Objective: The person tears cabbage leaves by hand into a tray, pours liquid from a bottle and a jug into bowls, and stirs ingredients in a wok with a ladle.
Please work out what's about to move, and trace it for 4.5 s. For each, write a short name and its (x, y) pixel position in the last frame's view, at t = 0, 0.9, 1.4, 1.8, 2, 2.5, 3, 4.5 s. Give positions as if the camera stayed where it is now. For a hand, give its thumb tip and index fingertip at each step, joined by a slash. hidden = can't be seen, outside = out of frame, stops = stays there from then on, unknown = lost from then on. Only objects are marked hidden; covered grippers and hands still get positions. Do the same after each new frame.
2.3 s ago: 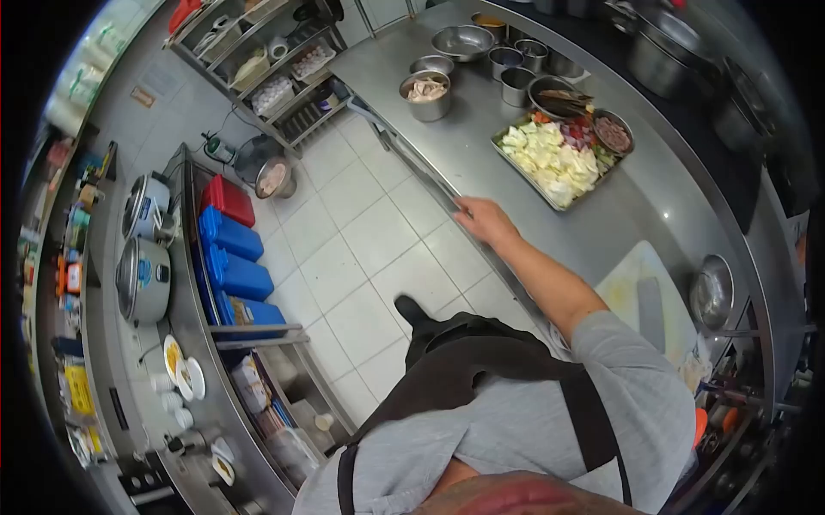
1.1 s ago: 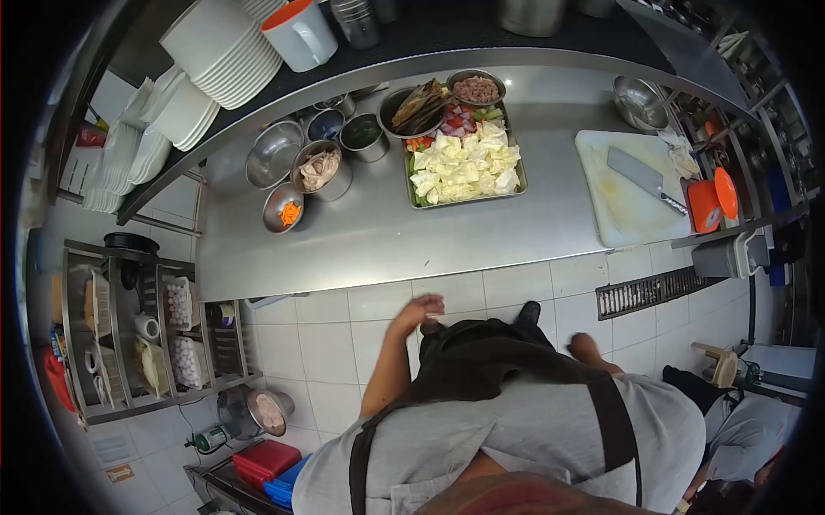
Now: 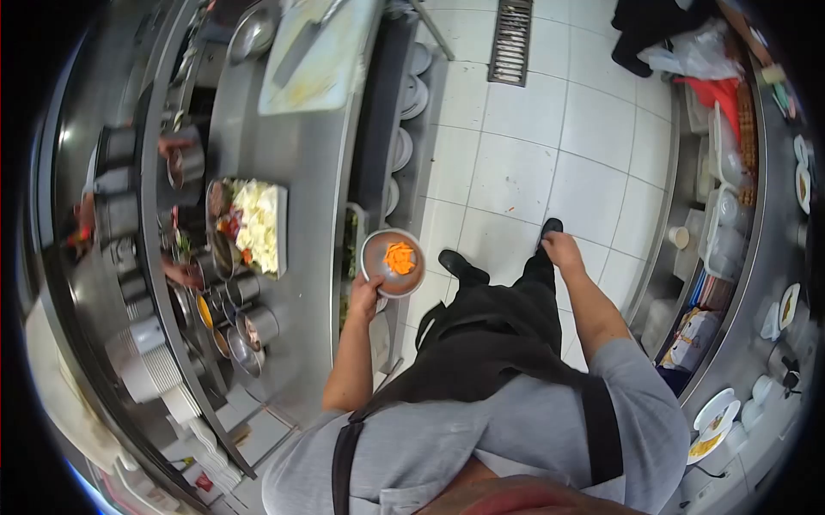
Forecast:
left hand: (380, 277)/(376, 265) (400, 139)/(405, 148) (438, 51)/(437, 48) outside outside outside outside outside
right hand: (545, 244)/(548, 241) (563, 200)/(566, 200) (615, 228)/(619, 235) outside outside outside outside unknown

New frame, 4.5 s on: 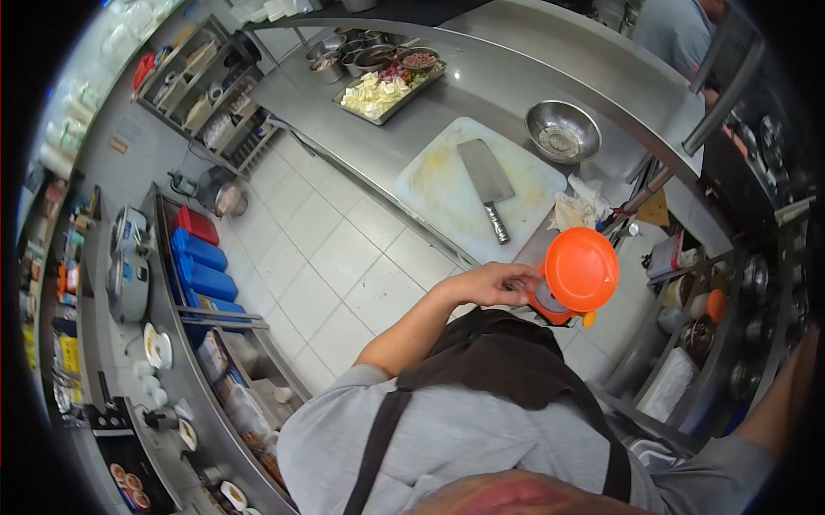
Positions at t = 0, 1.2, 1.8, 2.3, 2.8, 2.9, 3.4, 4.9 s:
steel bowl of dried fish: (375, 58) (375, 58) (375, 58) (372, 56) (350, 44) (356, 47) (378, 60) (374, 62)
pale cabbage leaves: (373, 94) (373, 94) (373, 94) (373, 94) (373, 94) (373, 94) (373, 94) (358, 82)
left hand: (521, 302)/(537, 277) (307, 289)/(306, 288) (307, 198)/(309, 196) (359, 65)/(361, 68) (342, 46)/(343, 45) (346, 52)/(348, 51) (365, 68)/(368, 67) (349, 80)/(362, 75)

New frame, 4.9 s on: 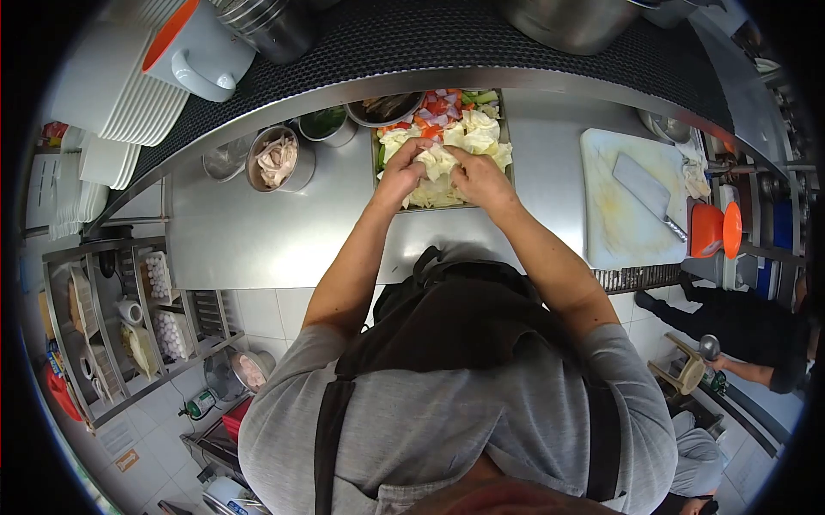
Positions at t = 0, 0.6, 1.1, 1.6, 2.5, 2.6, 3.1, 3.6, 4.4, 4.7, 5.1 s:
pale cabbage leaves: (437, 164) (447, 165) (424, 175) (446, 173) (452, 180) (463, 180) (475, 183) (484, 200) (496, 191) (488, 188) (482, 189)
left hand: (423, 171)/(433, 147) (439, 187)/(444, 161) (432, 191)/(425, 165) (429, 183)/(420, 152) (432, 190)/(440, 181) (449, 193)/(456, 188) (469, 198)/(468, 169) (460, 195)/(467, 171) (448, 188)/(458, 162) (480, 202)/(495, 177) (489, 200)/(494, 170)
right hand: (455, 168)/(448, 148) (481, 211)/(481, 209) (482, 220)/(483, 216) (477, 175)/(474, 149) (493, 207)/(490, 190) (493, 211)/(491, 195) (498, 215)/(500, 208) (500, 216)/(500, 205) (513, 201)/(511, 191) (502, 195)/(500, 180) (496, 192)/(497, 171)

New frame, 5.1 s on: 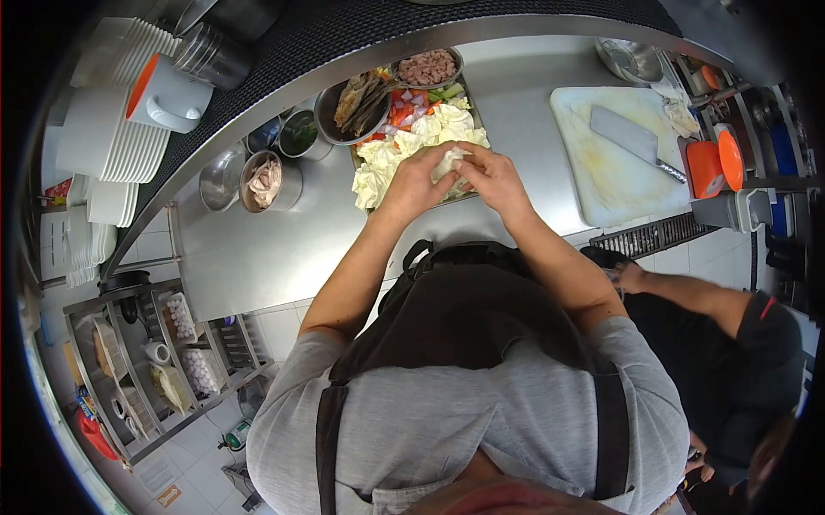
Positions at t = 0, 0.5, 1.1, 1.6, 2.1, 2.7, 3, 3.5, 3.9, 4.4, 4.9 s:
pale cabbage leaves: (450, 165) (451, 169) (420, 163) (411, 158) (423, 147) (414, 169) (414, 169) (418, 163) (436, 136) (399, 143) (417, 159)
left hand: (455, 172)/(453, 141) (445, 176)/(444, 157) (388, 153)/(384, 130) (398, 167)/(391, 143) (408, 156)/(408, 137) (377, 197)/(370, 186) (367, 175)/(360, 165) (414, 176)/(410, 162) (431, 136)/(426, 112) (398, 154)/(393, 131) (417, 165)/(422, 148)
right hand: (460, 163)/(460, 144) (463, 174)/(456, 157) (470, 165)/(462, 150) (463, 189)/(457, 175) (438, 159)/(439, 135) (463, 172)/(453, 154) (465, 174)/(458, 162) (472, 198)/(473, 199) (473, 201)/(472, 199) (463, 187)/(461, 179) (437, 166)/(435, 161)

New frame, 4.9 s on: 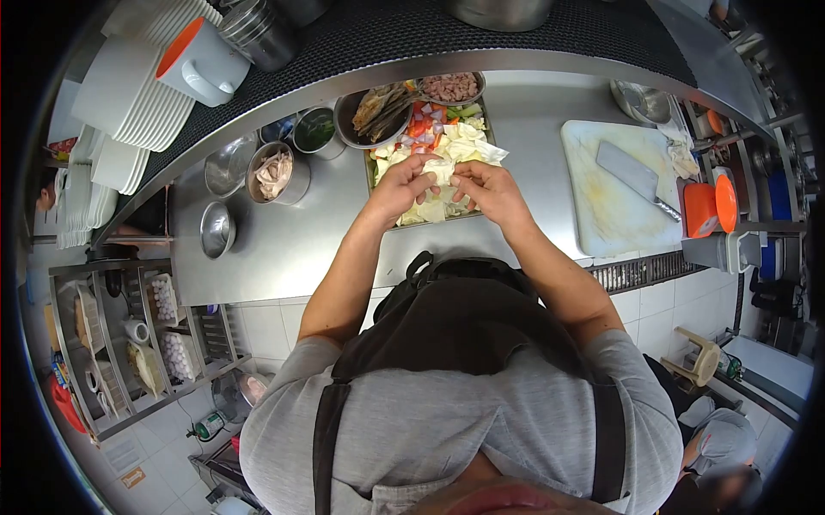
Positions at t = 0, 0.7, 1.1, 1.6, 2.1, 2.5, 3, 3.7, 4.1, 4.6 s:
pale cabbage leaves: (440, 171) (444, 202) (442, 168) (440, 175) (454, 161) (437, 151) (449, 178) (477, 142) (480, 161) (490, 169)
left hand: (434, 177)/(440, 161) (439, 208)/(442, 197) (418, 178)/(414, 171) (407, 161)/(411, 152) (437, 150)/(436, 143) (428, 163)/(426, 145) (448, 190)/(437, 174) (457, 142)/(470, 122) (456, 157)/(466, 140) (462, 176)/(476, 154)
right hand: (454, 181)/(452, 176) (453, 199)/(449, 199) (465, 171)/(467, 173) (480, 176)/(479, 170) (482, 213)/(480, 208) (485, 207)/(483, 198) (457, 193)/(456, 171) (499, 154)/(491, 139) (512, 174)/(511, 167) (510, 192)/(511, 185)

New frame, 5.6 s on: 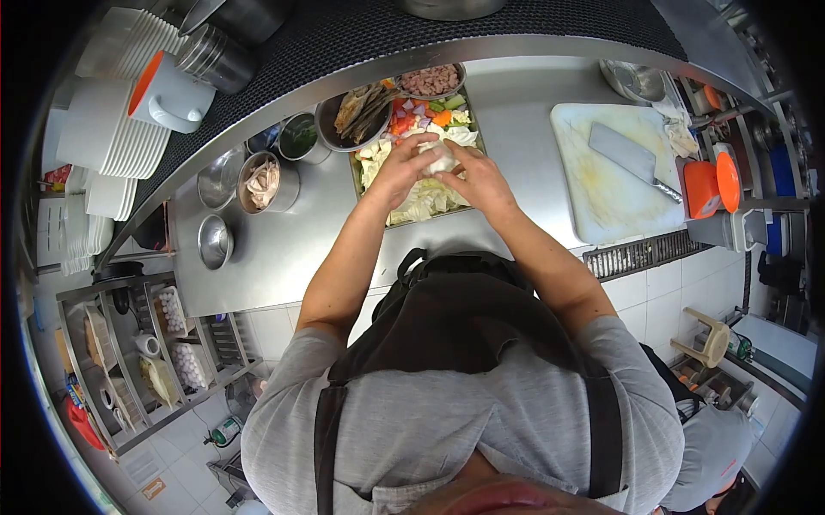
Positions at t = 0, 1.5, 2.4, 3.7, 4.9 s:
pale cabbage leaves: (438, 157) (433, 172) (442, 171) (429, 159) (433, 178)
left hand: (436, 150)/(438, 141) (427, 163)/(426, 159) (452, 177)/(449, 167) (414, 156)/(403, 139) (438, 195)/(428, 168)
right hand: (442, 173)/(445, 144) (442, 173)/(438, 166) (447, 177)/(448, 166) (468, 157)/(468, 141) (444, 192)/(444, 178)

